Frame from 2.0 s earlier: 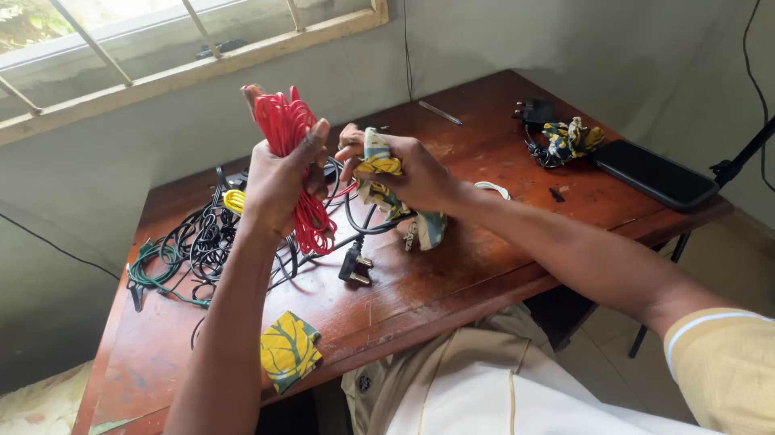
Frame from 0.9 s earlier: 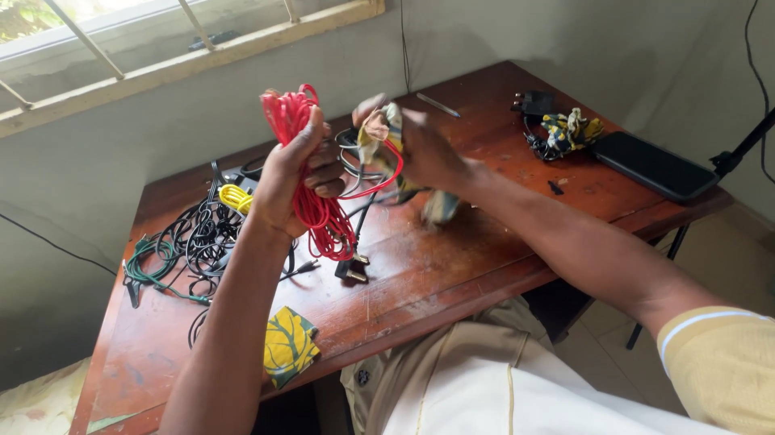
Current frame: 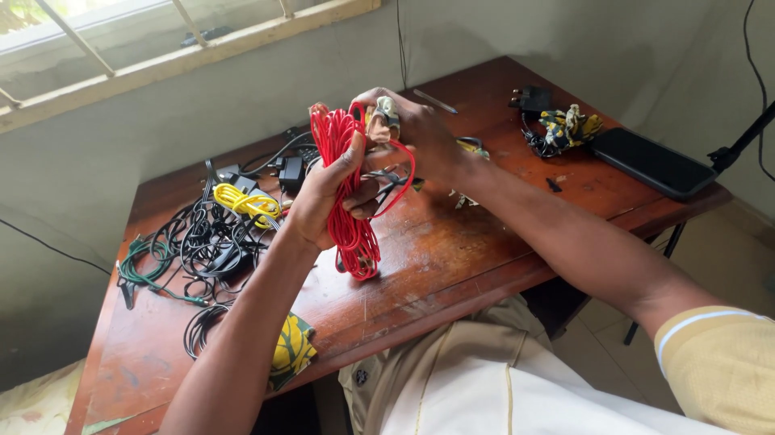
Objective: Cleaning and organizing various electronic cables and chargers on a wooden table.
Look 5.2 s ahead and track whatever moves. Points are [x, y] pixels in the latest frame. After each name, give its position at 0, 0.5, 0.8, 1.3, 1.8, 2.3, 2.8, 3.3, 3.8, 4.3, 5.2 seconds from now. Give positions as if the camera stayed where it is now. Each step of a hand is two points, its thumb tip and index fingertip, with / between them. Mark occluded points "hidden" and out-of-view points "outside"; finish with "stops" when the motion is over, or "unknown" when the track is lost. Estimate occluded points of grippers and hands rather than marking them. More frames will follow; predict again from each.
coiled red cable: [345, 191] [319, 176] [312, 169] [300, 161] [302, 166] [318, 167] [326, 174] [299, 161] [312, 163] [317, 165] [306, 173]
crumpled yellow and green patterned cloth: [394, 133] [399, 127] [395, 158] [395, 174] [382, 194] [405, 154] [403, 145] [373, 182] [396, 214] [389, 215] [375, 216]
thick black power cord with plug: [390, 187] [368, 175] [359, 178] [348, 159] [338, 156] [364, 148] [364, 149] [321, 144] [327, 140] [334, 139] [342, 163]
left hand: [350, 137]/[376, 148] [309, 121]/[344, 110] [302, 118]/[335, 105] [283, 115]/[308, 106] [296, 117]/[313, 106] [356, 150]/[341, 136] [363, 159]/[357, 161] [327, 131]/[318, 136] [346, 138]/[335, 143] [357, 145]/[350, 140] [318, 126]/[315, 135]
right hand: [367, 147]/[365, 121] [380, 101]/[376, 98] [363, 118]/[357, 111] [360, 151]/[354, 137] [355, 188]/[350, 175] [371, 127]/[359, 81] [377, 125]/[372, 73] [336, 229]/[327, 150] [342, 238]/[329, 196] [354, 234]/[346, 217] [342, 240]/[347, 229]

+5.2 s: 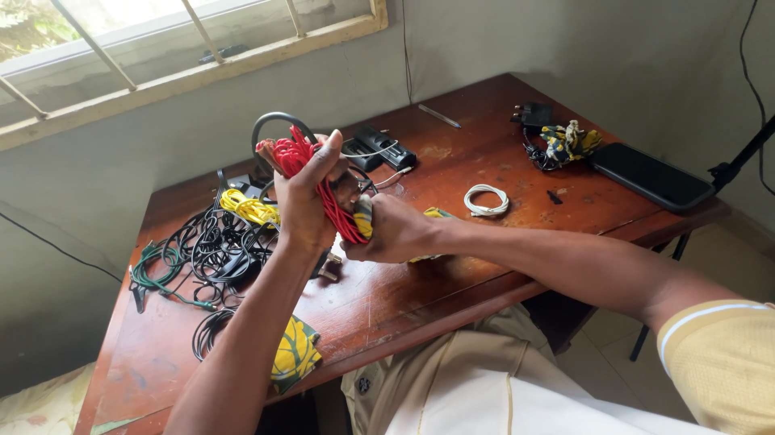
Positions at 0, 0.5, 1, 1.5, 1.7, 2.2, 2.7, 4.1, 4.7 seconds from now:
coiled red cable: [317, 184] [327, 168] [323, 162] [341, 184] [323, 178] [296, 172] [265, 160] [264, 156] [305, 174]
crumpled yellow and green patterned cloth: [381, 226] [386, 215] [385, 217] [413, 162] [398, 177] [399, 194] [415, 176] [403, 203] [406, 99]
thick black power cord with plug: [351, 175] [350, 156] [341, 156] [378, 184] [365, 183] [353, 178] [360, 138] [347, 183] [372, 198]
left hand: [331, 140]/[327, 148] [356, 154]/[337, 117] [364, 160]/[333, 142] [371, 222]/[367, 179] [358, 207]/[356, 164] [326, 191]/[323, 135] [291, 170]/[280, 113] [276, 140]/[267, 94] [326, 168]/[322, 113]
right hand: [349, 248]/[355, 238] [357, 228]/[361, 216] [349, 244]/[343, 219] [371, 136]/[375, 128] [367, 162]/[359, 148] [360, 198]/[341, 146] [389, 150]/[366, 129] [355, 192]/[343, 177] [416, 118]/[405, 39]

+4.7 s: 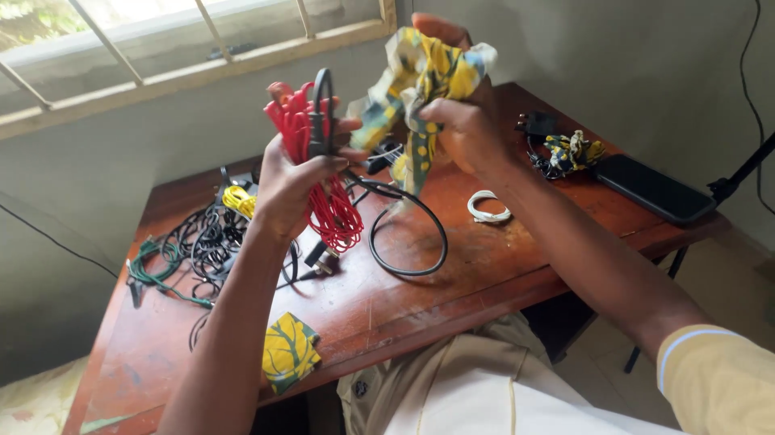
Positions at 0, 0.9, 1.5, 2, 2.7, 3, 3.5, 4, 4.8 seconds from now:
coiled red cable: [315, 167] [331, 167] [316, 152] [296, 155] [305, 150] [318, 155] [261, 143] [233, 138] [285, 137]
crumpled yellow and green patterned cloth: [420, 94] [387, 136] [378, 152] [383, 146] [385, 165] [380, 173] [383, 166] [369, 194] [369, 190]
thick black power cord with plug: [381, 193] [386, 207] [390, 205] [379, 187] [383, 189] [380, 197] [365, 184] [357, 200] [366, 202]
left hand: [337, 161]/[334, 105] [355, 169]/[353, 146] [343, 156]/[334, 137] [320, 150]/[309, 108] [335, 146]/[321, 121] [347, 147]/[334, 115] [282, 125]/[275, 97] [246, 106]/[218, 72] [323, 133]/[292, 100]
right hand: [430, 114]/[423, 32] [355, 130]/[356, 92] [358, 120]/[343, 124] [365, 142]/[356, 132] [351, 146]/[350, 136] [344, 166]/[337, 149] [362, 162]/[358, 156] [353, 202]/[336, 183] [332, 199]/[323, 167]

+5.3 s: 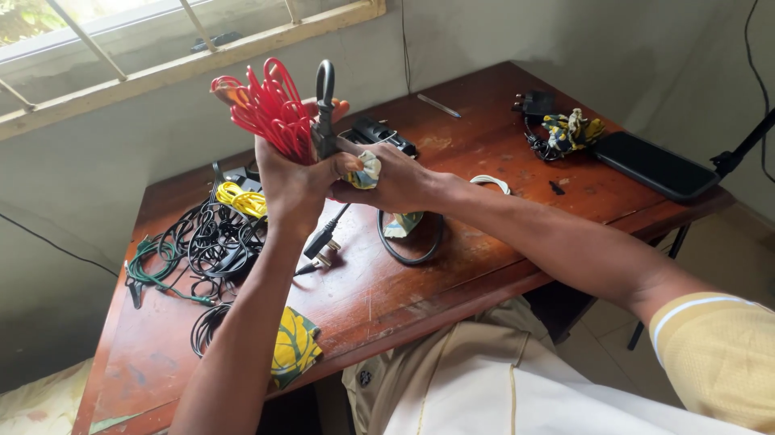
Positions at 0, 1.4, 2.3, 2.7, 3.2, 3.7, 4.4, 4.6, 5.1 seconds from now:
coiled red cable: [285, 130] [219, 129] [291, 147] [280, 144] [313, 154] [328, 175] [322, 176] [319, 172] [304, 154]
crumpled yellow and green patterned cloth: [373, 184] [386, 179] [426, 226] [417, 220] [414, 195] [406, 155] [360, 180] [359, 157] [375, 151]
thick black power cord with plug: [363, 193] [316, 153] [350, 155] [334, 138] [346, 164] [348, 158] [346, 180] [335, 174] [323, 143]
left hand: [359, 158]/[317, 102] [245, 110]/[226, 89] [329, 130]/[314, 120] [303, 137]/[296, 122] [334, 164]/[346, 132] [357, 165]/[352, 166] [333, 157]/[339, 159] [331, 158]/[325, 162] [318, 155]/[335, 127]
right hand: [330, 196]/[322, 156] [348, 111]/[333, 123] [364, 175]/[328, 123] [344, 178]/[321, 115] [352, 131]/[349, 126] [387, 96]/[366, 81] [341, 154]/[329, 102] [339, 144]/[347, 70] [381, 121]/[367, 89]

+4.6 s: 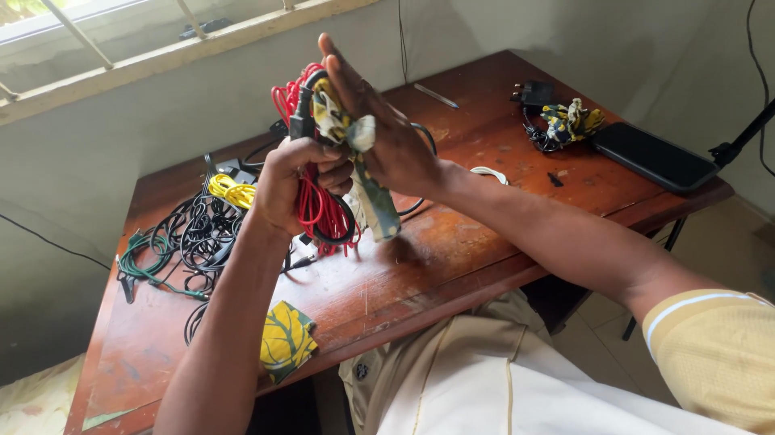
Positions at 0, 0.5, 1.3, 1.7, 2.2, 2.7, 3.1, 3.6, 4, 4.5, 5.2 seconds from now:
coiled red cable: [312, 167] [297, 149] [286, 144] [319, 155] [309, 151] [320, 162] [301, 151] [258, 145] [244, 139] [273, 147] [284, 144]
crumpled yellow and green patterned cloth: [354, 151] [371, 145] [385, 164] [383, 147] [374, 155] [387, 104] [346, 156] [345, 172] [416, 81] [399, 167] [412, 191]
thick black power cord with plug: [329, 169] [316, 137] [334, 132] [342, 147] [334, 143] [344, 164] [322, 148] [288, 154] [301, 148] [323, 139] [318, 148]
left hand: [325, 153]/[319, 156] [311, 150]/[329, 121] [309, 147]/[321, 108] [356, 159]/[344, 145] [346, 157]/[338, 130] [347, 174]/[343, 150] [329, 163]/[315, 113] [282, 134]/[268, 121] [262, 125]/[257, 118] [296, 118]/[287, 123] [312, 150]/[319, 118]
right hand: [333, 138]/[339, 61] [377, 113]/[362, 80] [347, 134]/[353, 139] [353, 109]/[352, 112] [341, 128]/[339, 117] [390, 43]/[393, 39] [328, 162]/[326, 134] [355, 173]/[334, 163] [414, 45]/[407, 28] [351, 122]/[329, 98] [342, 161]/[334, 170]

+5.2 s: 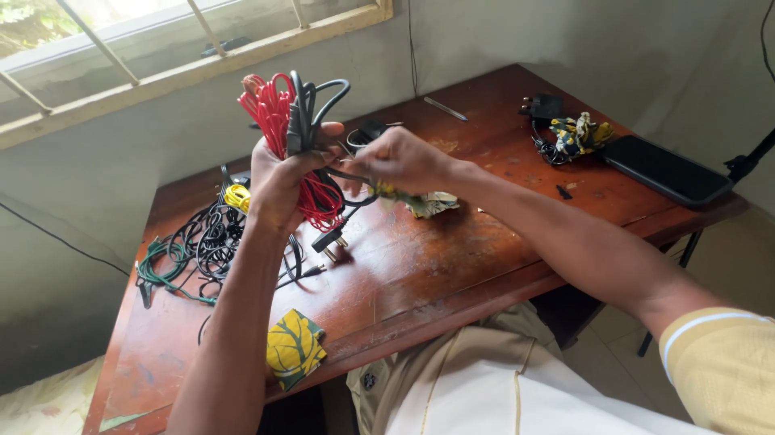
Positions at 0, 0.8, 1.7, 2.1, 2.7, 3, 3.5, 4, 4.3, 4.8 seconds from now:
coiled red cable: [294, 153] [352, 186] [304, 158] [294, 157] [296, 155] [303, 162] [344, 186] [309, 161] [313, 159] [320, 156]
crumpled yellow and green patterned cloth: [418, 199] [421, 181] [352, 180] [355, 172] [367, 176] [377, 164] [400, 122] [408, 167] [394, 184] [424, 223]
thick black power cord with plug: [327, 157] [366, 159] [312, 148] [300, 144] [304, 143] [328, 171] [381, 180] [367, 185] [366, 187] [377, 197]
left hand: [321, 160]/[329, 128] [383, 198]/[373, 183] [333, 144]/[327, 138] [333, 149]/[306, 130] [333, 156]/[313, 139] [338, 161]/[323, 141] [373, 235]/[370, 188] [346, 172]/[334, 133] [357, 166]/[343, 119] [369, 163]/[357, 147]
right hand: [350, 170]/[342, 178] [371, 112]/[350, 73] [344, 152]/[332, 143] [346, 159]/[339, 163] [340, 153]/[340, 141] [365, 139]/[357, 128] [394, 77]/[376, 74] [376, 102]/[352, 89] [359, 130]/[344, 95] [360, 155]/[344, 113]

